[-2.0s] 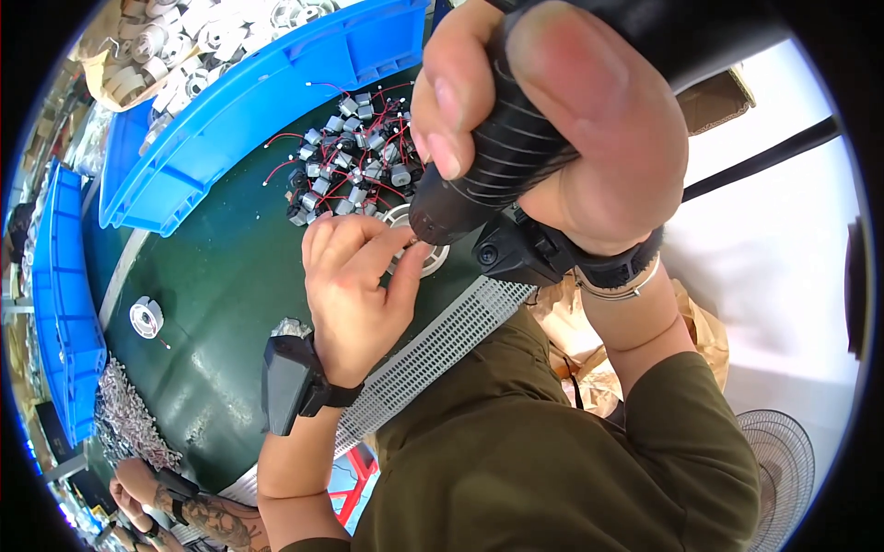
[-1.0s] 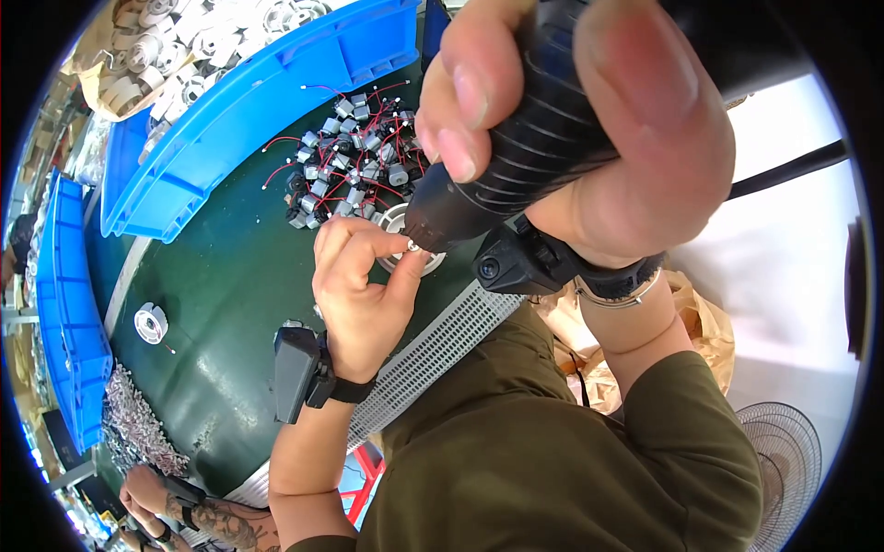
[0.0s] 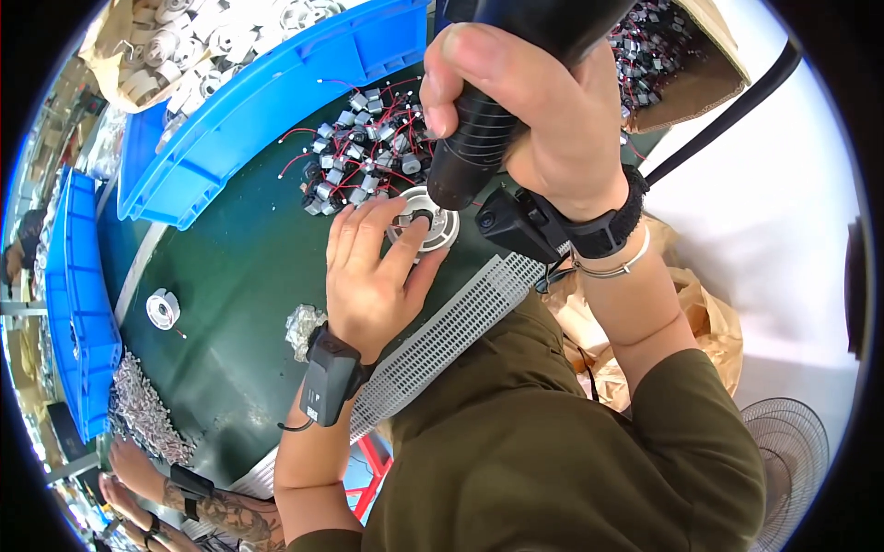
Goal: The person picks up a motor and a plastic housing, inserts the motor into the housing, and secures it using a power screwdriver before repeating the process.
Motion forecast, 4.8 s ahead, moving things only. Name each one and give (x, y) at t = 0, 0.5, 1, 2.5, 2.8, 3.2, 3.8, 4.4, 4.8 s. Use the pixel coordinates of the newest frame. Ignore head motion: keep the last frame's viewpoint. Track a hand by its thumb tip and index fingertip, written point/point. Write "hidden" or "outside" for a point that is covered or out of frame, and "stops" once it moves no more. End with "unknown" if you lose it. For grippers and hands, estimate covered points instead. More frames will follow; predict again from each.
black power screwdriver: (511, 69) (517, 68) (453, 45) outside stops
round white plastic housing: (424, 221) (426, 223) (429, 221) (177, 288) stops
round white plastic housing: hidden hidden hidden hidden hidden hidden (414, 220) (416, 223) (439, 216)
small motor with red wire: (423, 219) (425, 222) (427, 223) (175, 290) stops
small motor with red wire: hidden hidden hidden (380, 194) (372, 187) (403, 206) (443, 162) (430, 212) (437, 218)
left hand: (427, 253)/(420, 224) (440, 255)/(424, 226) (436, 249)/(423, 221) (294, 215)/(272, 198) (222, 84)/(228, 51) (195, 83)/(204, 45) (424, 251)/(382, 187) (444, 250)/(409, 187) (457, 252)/(421, 180)
right hand: (424, 53)/(441, 7) (426, 74)/(434, 6) (378, 136)/(376, 58) (374, 222)/(368, 195) (382, 224)/(371, 199) (397, 230)/(386, 204) (455, 183)/(439, 145) (448, 225)/(434, 205) (474, 210)/(441, 186)

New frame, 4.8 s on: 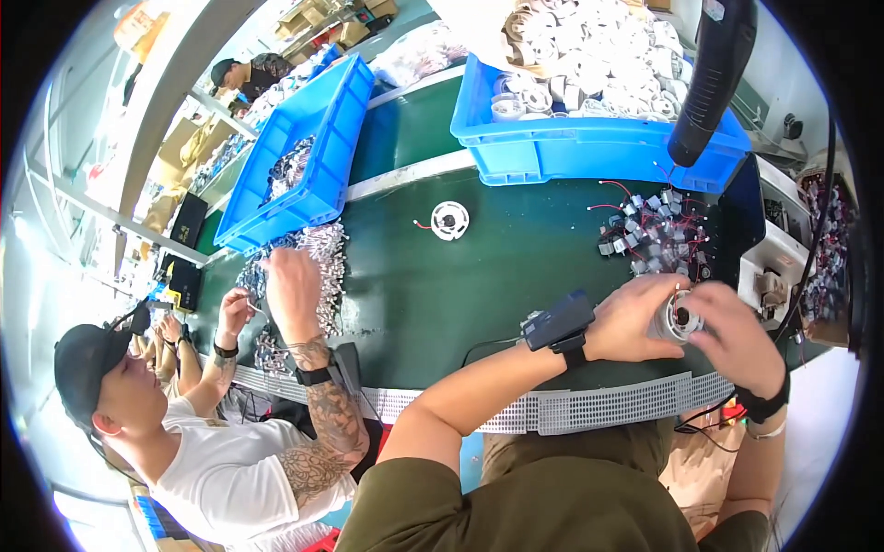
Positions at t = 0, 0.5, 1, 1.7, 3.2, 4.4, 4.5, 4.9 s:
black power screwdriver: (713, 76) (693, 55) (812, 267) (805, 284) (802, 299) (748, 262) (748, 267) (749, 271)
round white plastic housing: (680, 316) (681, 315) (672, 307) (663, 308) (666, 310) (683, 311) stops
small motor with red wire: (681, 316) (680, 315) (670, 306) (663, 308) (666, 310) (682, 311) stops
left hand: (673, 348)/(685, 284) (675, 339)/(681, 315) (639, 341)/(663, 300) (644, 329)/(664, 305) (645, 330)/(664, 306) (665, 337)/(674, 313) stops
right hand: (704, 327)/(696, 297) (681, 31)/(676, 15) (834, 214)/(834, 206) (829, 249)/(837, 232) (832, 263)/(838, 238) (766, 225)/(769, 179) (761, 228)/(767, 175) (749, 212)/(742, 170)

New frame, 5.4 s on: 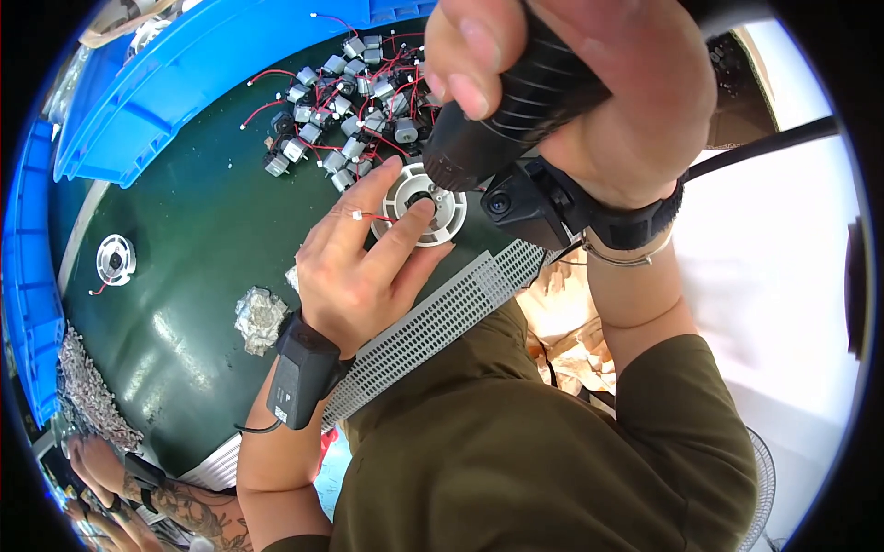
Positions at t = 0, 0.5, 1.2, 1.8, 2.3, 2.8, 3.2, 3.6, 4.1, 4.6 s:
black power screwdriver: (532, 90) (560, 42) outside outside outside outside outside outside outside (614, 51)
round white plastic housing: (423, 206) (425, 202) hidden hidden hidden (87, 336) (87, 336) (87, 336) (87, 336) hidden
round white plastic housing: hidden hidden hidden hidden (146, 151) (413, 202) (414, 203) (411, 207) (420, 201) (397, 199)
small motor with red wire: (421, 206) (425, 210) hidden hidden hidden (88, 350) (88, 350) (88, 350) hidden hidden
small motor with red wire: hidden hidden hidden (292, 117) (465, 121) (468, 159) (432, 199) (414, 205) (420, 201) (397, 200)
left hand: (431, 248)/(422, 210) (431, 242)/(423, 208) (106, 242)/(72, 231) (130, 60)/(129, 46) (143, 169)/(122, 101) (430, 239)/(393, 164) (430, 237)/(398, 150) (420, 243)/(414, 161) (419, 240)/(417, 204) (390, 234)/(398, 202)
right hand: outside (430, 96)/outside (280, 174)/(274, 152) (282, 148)/(261, 135) (458, 140)/(451, 95) (477, 186)/(463, 137) (458, 206)/(440, 174) (448, 220)/(421, 212) unknown

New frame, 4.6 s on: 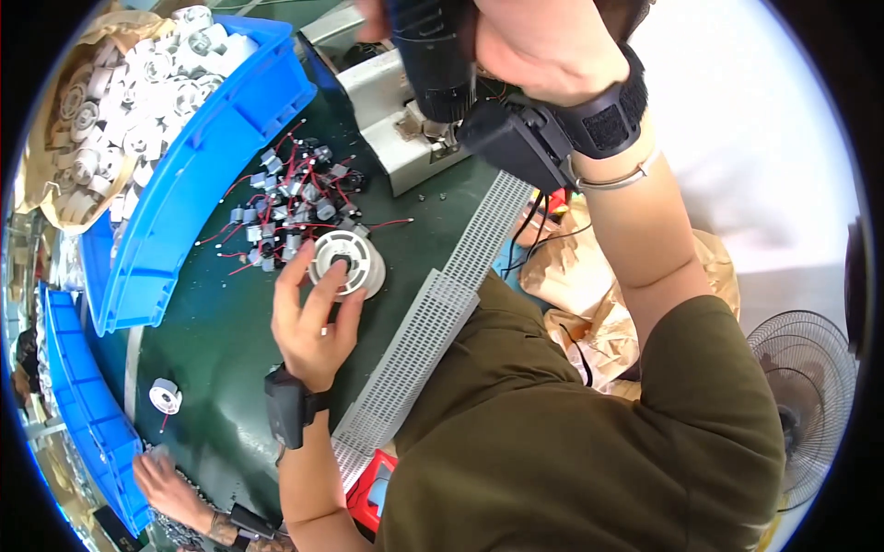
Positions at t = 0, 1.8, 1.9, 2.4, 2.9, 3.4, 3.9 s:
black power screwdriver: (431, 48) (359, 135) (348, 139) (360, 132) (358, 132) (358, 147) (349, 103)
left hand: (352, 290)/(339, 266) (371, 282)/(346, 270) (375, 278)/(350, 267) stops
right hand: outside (174, 129)/(209, 48) (182, 159)/(197, 82) (205, 148)/(208, 84) (198, 153)/(197, 78) (220, 194)/(196, 117) (220, 225)/(178, 158)

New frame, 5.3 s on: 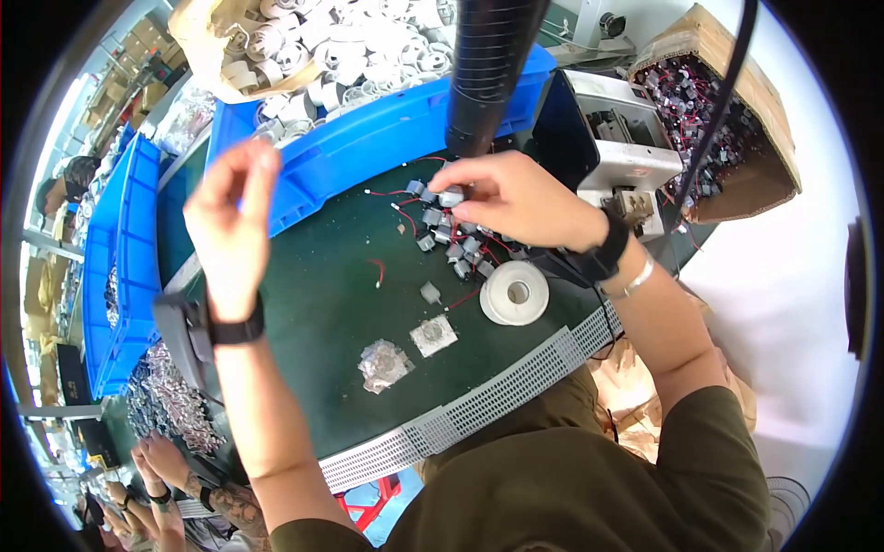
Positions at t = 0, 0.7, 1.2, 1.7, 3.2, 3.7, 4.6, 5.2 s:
black power screwdriver: (490, 69) (490, 69) (490, 69) (490, 69) (680, 182) (675, 197) (621, 221) (656, 230)
round white plastic housing: hidden (325, 68) (508, 276) (510, 289) (491, 287) (490, 294) (513, 288) (515, 281)
small motor with red wire: (452, 197) (527, 234) (551, 231) (528, 274) (493, 287) (489, 293) (513, 289) hidden
left hand: (282, 157)/(277, 143) (328, 71)/(323, 39) (520, 310)/(494, 233) (521, 320)/(501, 243) (497, 317)/(501, 284) (489, 325)/(497, 290) (514, 321)/(516, 289) (528, 311)/(518, 295)
right hand: (457, 219)/(432, 194) (541, 249)/(511, 200) (555, 250)/(553, 213) (540, 281)/(531, 256) (740, 122)/(729, 76) (705, 173)/(722, 124) (637, 161)/(575, 120) (680, 224)/(615, 143)

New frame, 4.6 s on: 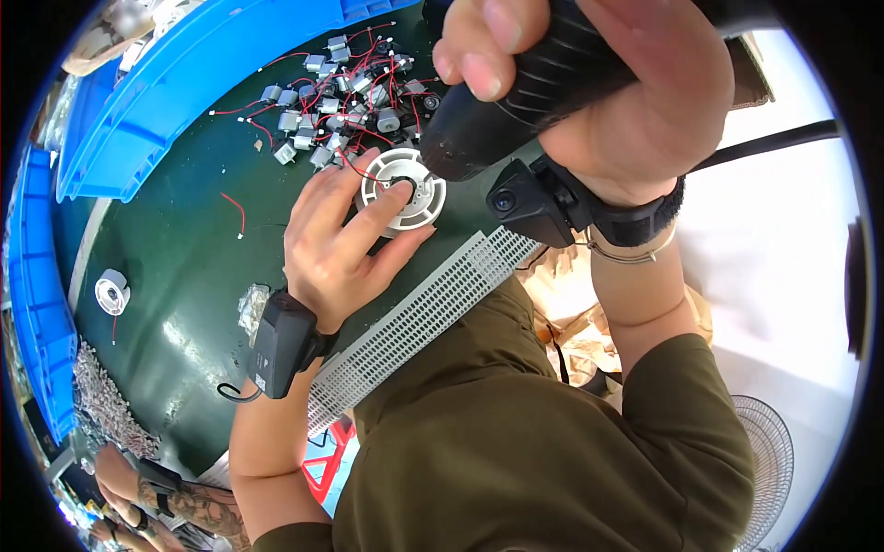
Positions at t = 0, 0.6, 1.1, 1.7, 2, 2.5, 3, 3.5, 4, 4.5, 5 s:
black power screwdriver: (546, 83) (605, 81) (603, 89) (540, 73) (522, 75) (529, 68) (527, 19) outside stops
round white plastic housing: (403, 189) (397, 176) (397, 176) (397, 176) (400, 188) (405, 191) (404, 186) (93, 295) hidden hidden hidden
round white plastic housing: hidden hidden hidden hidden hidden hidden hidden hidden hidden (130, 26) (94, 207)
small motor with red wire: hidden hidden hidden hidden hidden hidden hidden hidden (241, 111) (265, 95) (263, 85)
left hand: (411, 230)/(403, 188) (420, 215)/(401, 194) (418, 208)/(402, 205) (429, 234)/(387, 178) (402, 232)/(370, 184) (409, 233)/(401, 191) (406, 218)/(395, 188) (86, 273)/(67, 271) (197, 24)/(177, 21) (159, 18)/(132, 9) (39, 237)/(73, 156)
right hand: outside (673, 1)/outside outside outside outside (396, 58)/outside outside (275, 29)/(270, 9) (266, 113)/(264, 105) (277, 97)/(263, 98) (260, 100)/(251, 86)

